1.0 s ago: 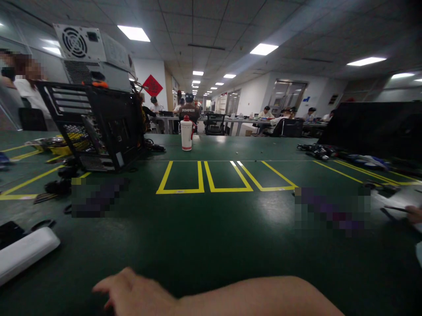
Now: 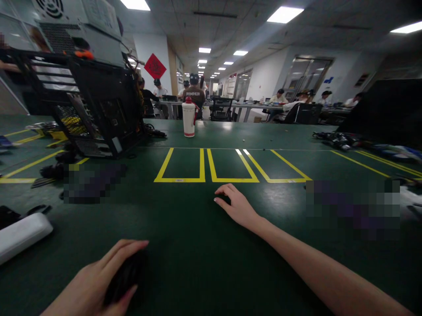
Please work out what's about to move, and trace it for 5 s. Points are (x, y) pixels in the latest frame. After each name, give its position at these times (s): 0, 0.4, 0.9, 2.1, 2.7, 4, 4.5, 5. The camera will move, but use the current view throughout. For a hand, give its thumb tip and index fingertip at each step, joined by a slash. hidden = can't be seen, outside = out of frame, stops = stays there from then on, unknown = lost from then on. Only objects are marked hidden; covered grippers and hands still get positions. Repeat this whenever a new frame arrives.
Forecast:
black computer mouse: (125, 277) (207, 184) (210, 181) (209, 188) stops
left hand: (132, 281)/(143, 243) (212, 192)/(210, 177) (216, 189)/(213, 172) (213, 199)/(216, 176) stops
right hand: (218, 200)/(215, 195) (217, 180)/(214, 184) (214, 182)/(213, 176) (212, 192)/(215, 183) (212, 192)/(214, 183) (213, 191)/(213, 182) (214, 185)/(213, 180) (214, 186)/(214, 182)

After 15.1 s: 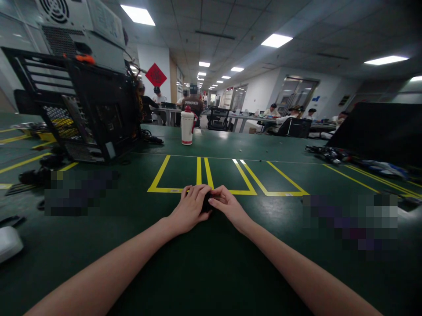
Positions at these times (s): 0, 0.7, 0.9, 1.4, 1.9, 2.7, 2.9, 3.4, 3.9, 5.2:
right hand: (211, 201)/(212, 195) (211, 201)/(210, 194) (210, 210)/(213, 197) (210, 205)/(210, 195) (210, 203)/(210, 194) (209, 210)/(211, 196) (211, 203)/(211, 197) (210, 207)/(212, 196) (209, 210)/(212, 196) (210, 203)/(211, 196)

